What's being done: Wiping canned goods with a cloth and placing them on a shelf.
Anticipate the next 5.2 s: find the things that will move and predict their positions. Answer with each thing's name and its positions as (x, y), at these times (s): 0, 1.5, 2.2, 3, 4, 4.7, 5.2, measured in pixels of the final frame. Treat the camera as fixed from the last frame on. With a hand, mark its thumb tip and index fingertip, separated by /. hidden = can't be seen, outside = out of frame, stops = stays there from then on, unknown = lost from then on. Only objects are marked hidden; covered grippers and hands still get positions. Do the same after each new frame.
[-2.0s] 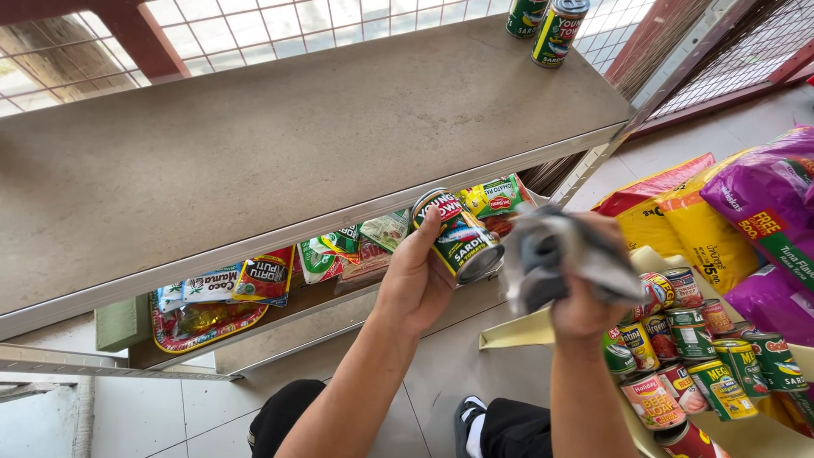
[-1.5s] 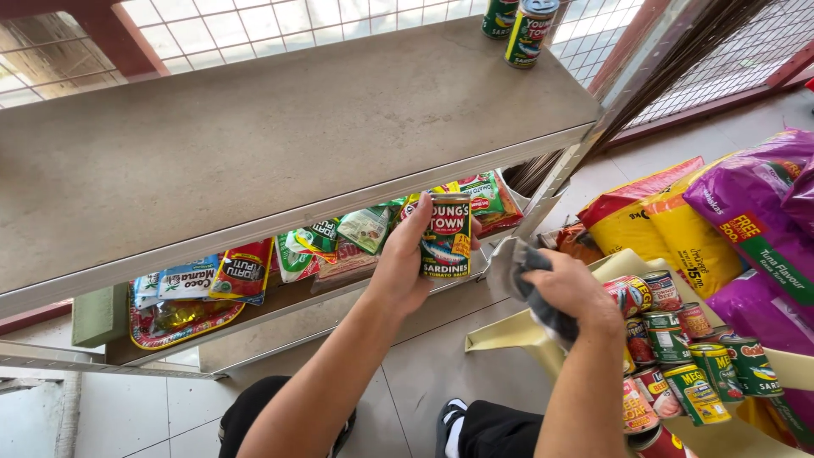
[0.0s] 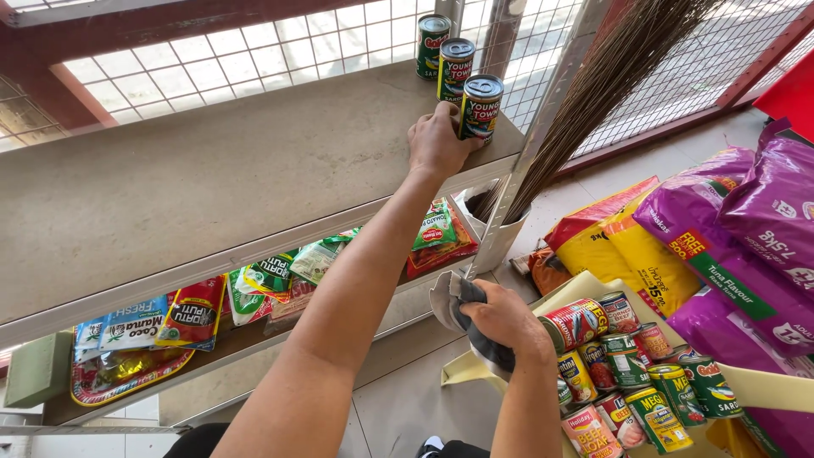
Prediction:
Young's Town sardine can: (480, 109) (485, 108) (500, 121) stops
grey and white cloth: (468, 318) hidden (452, 437) (389, 405) (408, 437) (442, 263) (276, 315)
green Lucky 7 sardine can: (625, 361) (625, 361) (625, 361) (661, 367) (345, 314) (333, 297) hidden
left hand: (482, 142)/(458, 111) (483, 138)/(461, 124) (604, 281)/(607, 249) (640, 356)/(656, 343) (321, 269)/(379, 289) (326, 271)/(364, 268) (304, 254)/(347, 259)

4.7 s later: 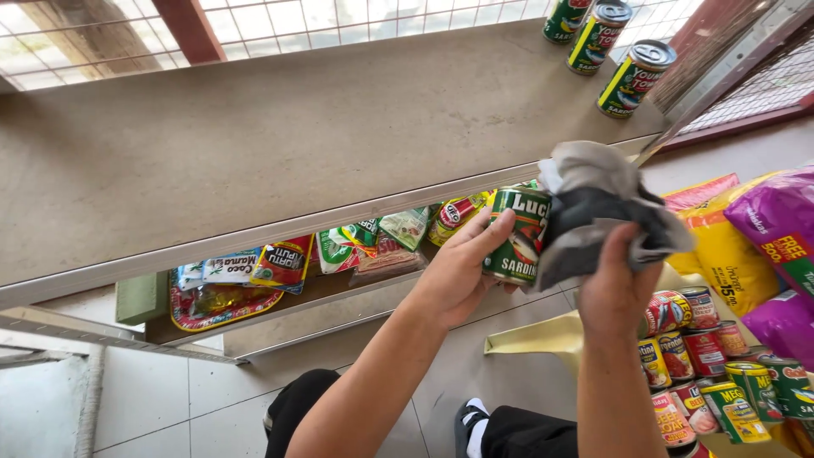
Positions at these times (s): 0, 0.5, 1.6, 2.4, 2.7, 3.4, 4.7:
grey and white cloth: (604, 214) (494, 243) (501, 300) (536, 259) (517, 260) (490, 297) (546, 263)
green Lucky 7 sardine can: (518, 235) hidden (507, 217) (495, 262) (496, 249) (498, 220) (495, 281)
left hand: (503, 211)/(530, 213) (457, 196)/(497, 205) (473, 199)/(513, 216) (495, 217)/(528, 210) (491, 229)/(518, 215) (465, 224)/(504, 223) (502, 227)/(529, 229)
right hand: (627, 230)/(626, 204) (484, 281)/(489, 221) (500, 317)/(497, 253) (526, 284)/(543, 221) (508, 304)/(517, 236) (493, 336)/(493, 255) (526, 268)/(545, 230)

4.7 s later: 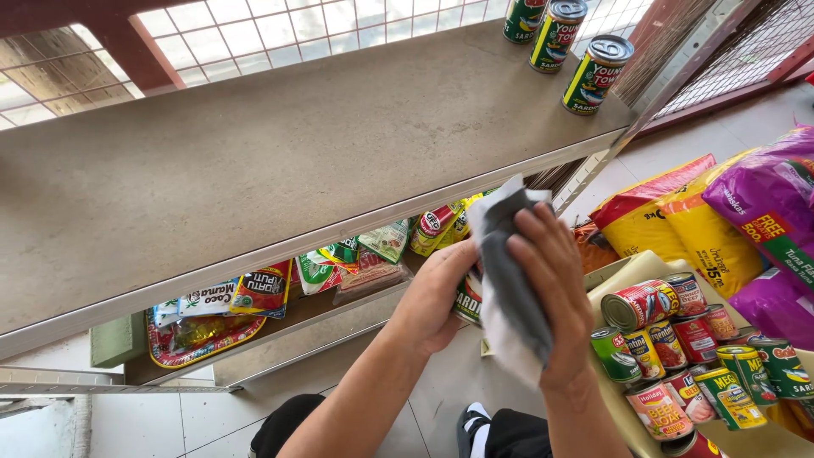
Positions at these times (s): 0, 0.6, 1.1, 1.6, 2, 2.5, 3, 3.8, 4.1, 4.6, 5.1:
grey and white cloth: (511, 277) (464, 320) (470, 302) (447, 332) (467, 309) (457, 320) (452, 328) (497, 284) (481, 295) (491, 273) (506, 271)
green Lucky 7 sardine can: (473, 293) hidden hidden (478, 228) (477, 229) (476, 229) (475, 230) (465, 297) (461, 295) (455, 292) (468, 292)
left hand: (473, 238)/(503, 237) (456, 226)/(492, 228) (455, 225)/(491, 231) (452, 229)/(482, 231) (459, 232)/(489, 237) (452, 227)/(488, 233) (451, 226)/(486, 234) (465, 236)/(498, 231) (458, 232)/(489, 238) (459, 237)/(489, 230) (463, 237)/(495, 237)
right hand: (492, 284)/(508, 243) (473, 317)/(473, 271) (476, 308)/(479, 259) (462, 332)/(455, 284) (473, 310)/(476, 265) (467, 324)/(465, 276) (465, 334)/(459, 282) (481, 295)/(497, 255) (479, 308)/(481, 270) (482, 300)/(490, 257) (493, 291)/(501, 250)

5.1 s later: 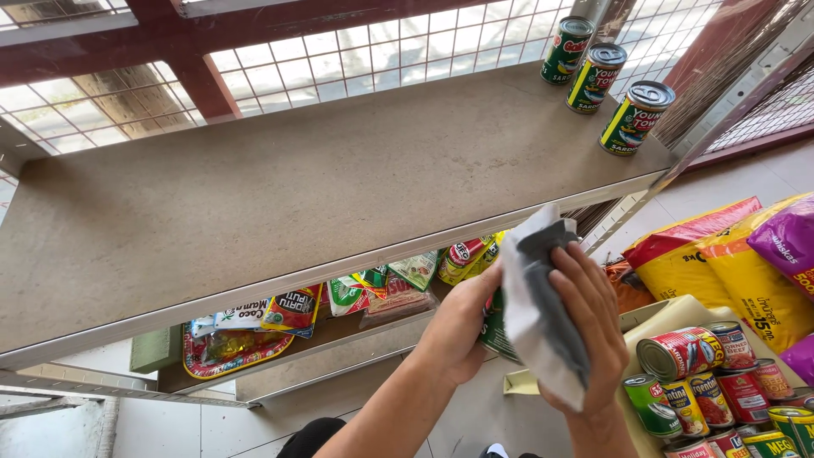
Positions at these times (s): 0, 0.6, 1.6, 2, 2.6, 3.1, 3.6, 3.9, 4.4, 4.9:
grey and white cloth: (542, 303) (506, 344) (479, 362) (511, 337) (477, 352) (477, 346) (475, 336) (544, 307) (512, 323) (518, 327)
green Lucky 7 sardine can: (499, 321) hidden (517, 267) (512, 265) (504, 261) (503, 280) (502, 300) (501, 312) (491, 314) (480, 317)
left hand: (497, 267)/(528, 269) (494, 269)/(522, 270) (490, 254)/(518, 282) (489, 262)/(524, 257) (469, 252)/(518, 274) (470, 273)/(498, 270) (449, 268)/(490, 270) (496, 274)/(520, 281) (488, 276)/(515, 270) (471, 252)/(500, 260)
right hand: (528, 321)/(537, 282) (513, 352)/(518, 312) (500, 367)/(495, 334) (514, 340)/(524, 308) (489, 386)/(487, 331) (474, 391)/(482, 325) (474, 384)/(477, 312) (523, 328)/(561, 275) (492, 374)/(511, 303) (500, 335)/(518, 300)

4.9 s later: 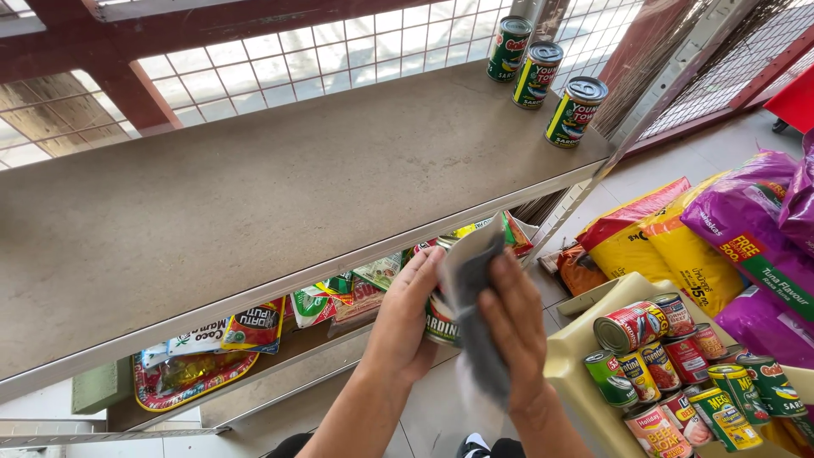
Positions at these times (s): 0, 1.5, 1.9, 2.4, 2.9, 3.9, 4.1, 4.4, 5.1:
grey and white cloth: (480, 318) (457, 348) (480, 311) (479, 321) (475, 320) (455, 328) (432, 347) (482, 321) (434, 354)
green Lucky 7 sardine can: (444, 312) hidden (445, 318) (449, 327) (442, 327) (449, 262) (450, 250) (452, 324) (464, 255)
left hand: (429, 249)/(459, 254) (445, 263)/(459, 260) (445, 263)/(478, 255) (450, 270)/(465, 260) (440, 264)/(467, 265) (442, 259)/(465, 257) (423, 259)/(455, 259) (456, 270)/(479, 265) (434, 263)/(464, 272)
right hand: (464, 328)/(477, 292) (468, 347)/(472, 319) (474, 322)/(492, 285) (475, 328)/(488, 294) (466, 332)/(487, 296) (451, 343)/(473, 292) (438, 374)/(439, 320) (469, 324)/(494, 284) (449, 365)/(444, 320)

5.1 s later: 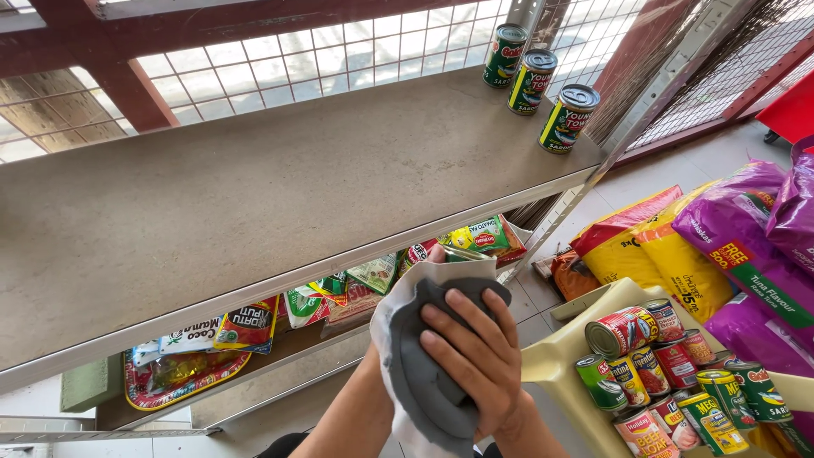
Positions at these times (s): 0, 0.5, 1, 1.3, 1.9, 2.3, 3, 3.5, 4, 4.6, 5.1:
grey and white cloth: (430, 356) (431, 356) (423, 356) (459, 329) (421, 356) (458, 335) (484, 314) (491, 316) (474, 328) (529, 360) (532, 350)
green Lucky 7 sardine can: (460, 258) (457, 258) (457, 259) (434, 325) (456, 257) (452, 276) (446, 311) (452, 333) (441, 343) (449, 341) (451, 317)
left hand: (431, 266)/(461, 274) (428, 259)/(460, 273) (427, 257)/(458, 280) (438, 263)/(464, 265) (422, 252)/(452, 271) (440, 260)/(469, 263) (443, 266)/(466, 258) (455, 273)/(483, 271) (462, 283)/(480, 270) (477, 327)/(489, 298) (488, 354)/(468, 282)
right hand: (445, 367)/(440, 322) (442, 366)/(442, 321) (428, 382)/(429, 328) (451, 362)/(478, 291) (437, 379)/(436, 325) (466, 341)/(480, 301) (469, 332)/(485, 291) (475, 335)/(498, 290) (460, 346)/(477, 300) (496, 357)/(504, 302) (520, 360)/(503, 298)

